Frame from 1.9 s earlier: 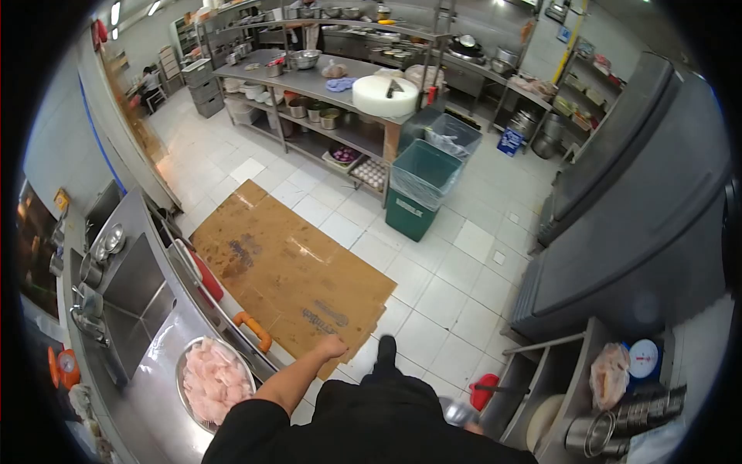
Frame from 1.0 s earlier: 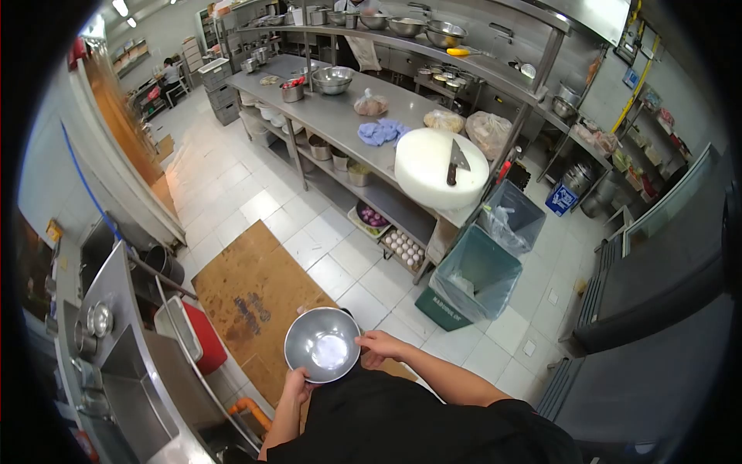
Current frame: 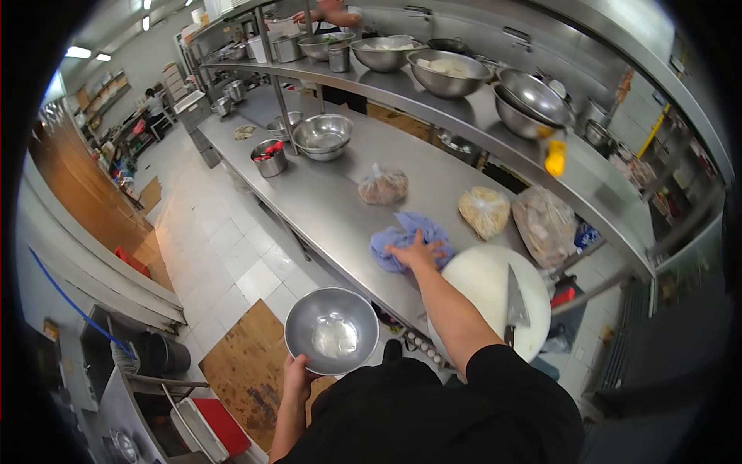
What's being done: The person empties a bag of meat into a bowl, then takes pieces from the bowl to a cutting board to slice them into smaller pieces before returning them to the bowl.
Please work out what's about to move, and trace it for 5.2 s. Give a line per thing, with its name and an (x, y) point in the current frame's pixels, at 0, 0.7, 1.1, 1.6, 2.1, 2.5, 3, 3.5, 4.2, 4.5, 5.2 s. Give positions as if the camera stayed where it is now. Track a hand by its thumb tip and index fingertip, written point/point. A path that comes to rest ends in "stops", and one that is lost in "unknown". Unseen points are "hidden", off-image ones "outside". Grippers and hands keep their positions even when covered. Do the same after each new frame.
steel mixing bowl: (332, 331) (402, 254) stops
blue cloth: (410, 242) (438, 202) stops
large kitchen knife with dark handle: (515, 306) (515, 306) (512, 318) (504, 276) (508, 276) (477, 278) (531, 320) (523, 326) stops
small clear plastic meat bag: (383, 187) (383, 187) (387, 187) (466, 208) (493, 255) (500, 254) (486, 257) (455, 235) (399, 262) (401, 258) (399, 242)
left hand: (307, 355)/(308, 341) (370, 243)/(359, 233) (386, 173)/(388, 160) (482, 189)/(483, 179) (519, 245)/(522, 234) (521, 239)/(526, 228) (493, 223)/(495, 227) (415, 218)/(420, 212) (402, 224)/(404, 219) (404, 216)/(400, 216) (410, 198)/(412, 199)
right hand: (390, 251)/(422, 229) (485, 243)/(502, 224) (493, 347)/(508, 341) (499, 283)/(504, 281) (503, 288)/(517, 284) (486, 300)/(497, 289) (512, 317)/(533, 304) (502, 222)/(501, 219) (412, 233)/(413, 229) (416, 225)/(417, 224) (422, 213)/(420, 210)

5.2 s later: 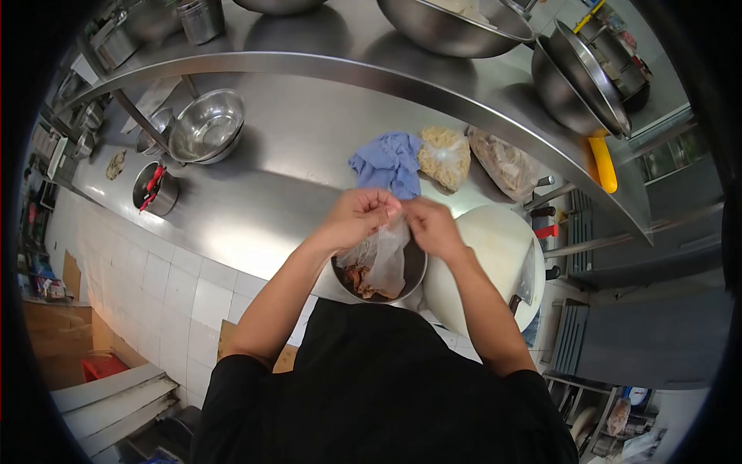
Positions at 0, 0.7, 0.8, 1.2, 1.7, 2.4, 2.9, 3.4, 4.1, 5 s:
steel mixing bowl: (379, 258) (379, 258) (379, 258) (378, 254) (366, 249) (390, 250) stops
large kitchen knife with dark handle: (525, 282) (525, 282) (525, 282) (525, 282) (523, 283) (518, 281) (524, 279) (523, 278) (502, 271) (475, 259)
small clear plastic meat bag: (378, 253) (449, 260) (517, 274) (619, 322) hidden hidden hidden hidden hidden hidden
flat pale slice of meat: hidden hidden hidden hidden hidden hidden hidden (405, 281) (489, 287) (483, 292)
left hand: (393, 214)/(395, 212) (434, 243)/(448, 227) (425, 241)/(433, 223) (398, 277)/(403, 248) (350, 242)/(334, 223) (422, 285)/(415, 267) (408, 295)/(399, 280) (416, 293)/(412, 283) (482, 305)/(487, 299) (474, 294)/(475, 293)
right hand: (404, 217)/(398, 211) (478, 234)/(480, 217) (536, 263)/(544, 249) (632, 326)/(637, 324) (524, 304)/(534, 292) (530, 312)/(528, 298) (538, 309)/(532, 297) (537, 308)/(532, 295) (524, 302)/(530, 293) (502, 287)/(508, 281)

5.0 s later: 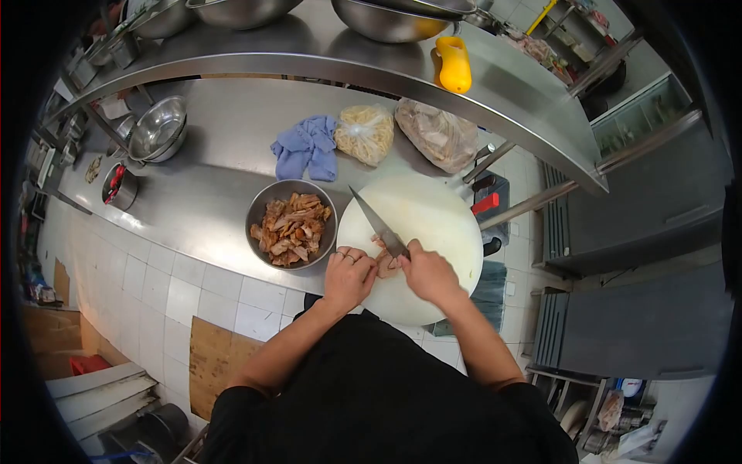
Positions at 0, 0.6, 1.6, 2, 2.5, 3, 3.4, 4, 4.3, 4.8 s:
large kitchen knife with dark handle: (384, 230) (400, 230) (398, 226) (416, 229) (415, 229) (416, 232) (408, 227) (377, 253) (420, 251) (425, 256)
browned piece of meat: hidden hidden hidden hidden hidden (315, 222) (377, 247) (436, 242) stops
left hand: (373, 265)/(372, 263) (373, 273)/(372, 270) (292, 235)/(278, 200) (272, 213)/(274, 203) (283, 196)/(278, 180) (323, 216)/(320, 213) (366, 250)/(367, 243) (276, 231)/(270, 204) (269, 242)/(272, 208) (287, 225)/(278, 219)
right hand: (403, 256)/(415, 250) (415, 251)/(422, 255) (399, 251)/(399, 259) (417, 252)/(411, 256) (416, 252)/(412, 258) (419, 258)/(417, 262) (419, 259)/(429, 249) (397, 269)/(405, 269) (431, 274)/(434, 282) (434, 281)/(436, 288)

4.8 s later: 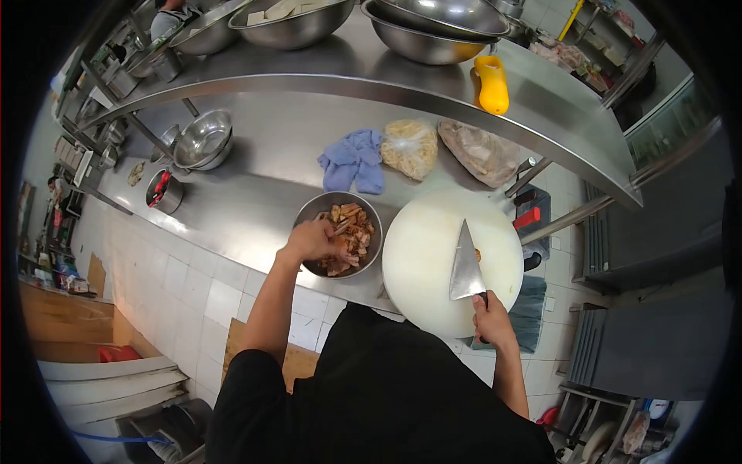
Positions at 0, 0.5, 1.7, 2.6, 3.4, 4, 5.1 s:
large kitchen knife with dark handle: (467, 269) (462, 257) (465, 266) (444, 238) (460, 267) (472, 269) (449, 252)
browned piece of meat: hidden (426, 259) (469, 243) stops
left hand: (334, 236)/(326, 230) (417, 265)/(413, 243) (341, 246)/(328, 236) (374, 239)/(366, 220) (363, 217)/(356, 202) (327, 226)/(326, 210) (418, 271)/(420, 264)
right hand: (475, 294)/(476, 301) (473, 285)/(479, 277) (475, 289)/(480, 297) (456, 265)/(464, 263) (474, 293)/(480, 292) (485, 291)/(489, 296) (470, 270)/(477, 269)

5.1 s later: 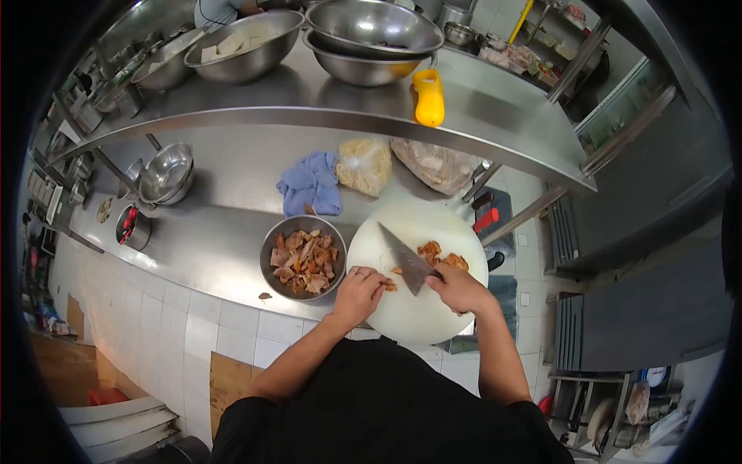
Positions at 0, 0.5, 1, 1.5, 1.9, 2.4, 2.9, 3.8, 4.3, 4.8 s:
large kitchen knife with dark handle: (409, 262) (430, 258) (481, 273) (411, 253) (353, 258) (435, 251) (435, 251) (436, 253) (433, 252) (439, 264)
left hand: (381, 285)/(382, 278) (425, 299)/(406, 238) (423, 299)/(409, 240) (428, 270)/(421, 247) (303, 247)/(299, 238) (310, 265)/(305, 237) (312, 268)/(308, 229) (300, 236)/(304, 215) (266, 291)/(262, 291) (335, 208)/(329, 196)
right hand: (432, 277)/(439, 275) (447, 288)/(455, 275) (489, 291)/(490, 296) (418, 285)/(419, 287) (369, 286)/(370, 281) (437, 283)/(438, 282) (438, 279)/(438, 280) (439, 281)/(438, 281) (438, 280)/(438, 282) (438, 290)/(440, 294)

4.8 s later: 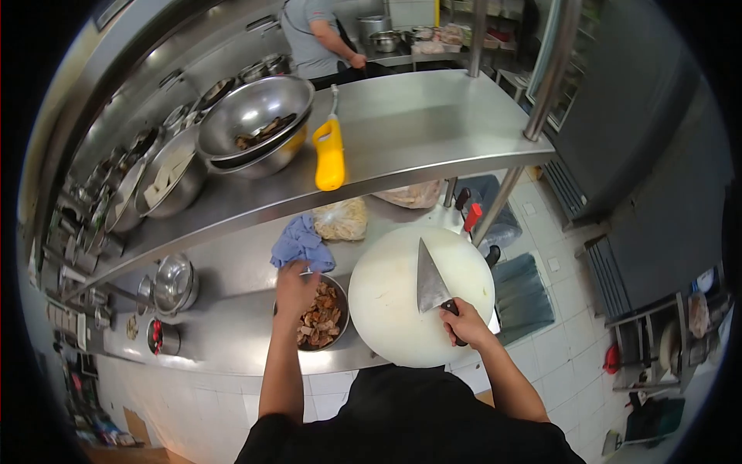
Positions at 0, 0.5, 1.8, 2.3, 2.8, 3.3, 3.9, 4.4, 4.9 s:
large kitchen knife with dark handle: (432, 284) (440, 275) (447, 272) (449, 273) (452, 273) (453, 271) (389, 250) (312, 254) (280, 274)
large plastic bag of pale meat: (408, 195) (408, 195) (408, 195) (408, 195) (408, 195) (403, 187) (336, 239) (325, 240) (328, 248)
clear bag of yellow food strips: (341, 219) (342, 222) (269, 251) stops
left hand: (317, 271)/(309, 262) (334, 220)/(329, 203) (391, 164)/(396, 149) (364, 146)/(367, 132) (391, 152)/(394, 143) (382, 160)/(379, 159) (322, 186)/(323, 181) (294, 184)/(295, 182) (251, 191)/(251, 192)
right hand: (440, 309)/(444, 311) (447, 305)/(449, 308) (451, 304)/(452, 302) (450, 305)/(452, 305) (453, 307)/(456, 300) (455, 307)/(457, 301) (397, 277)/(399, 274) (322, 266)/(325, 267) (294, 284)/(296, 288)

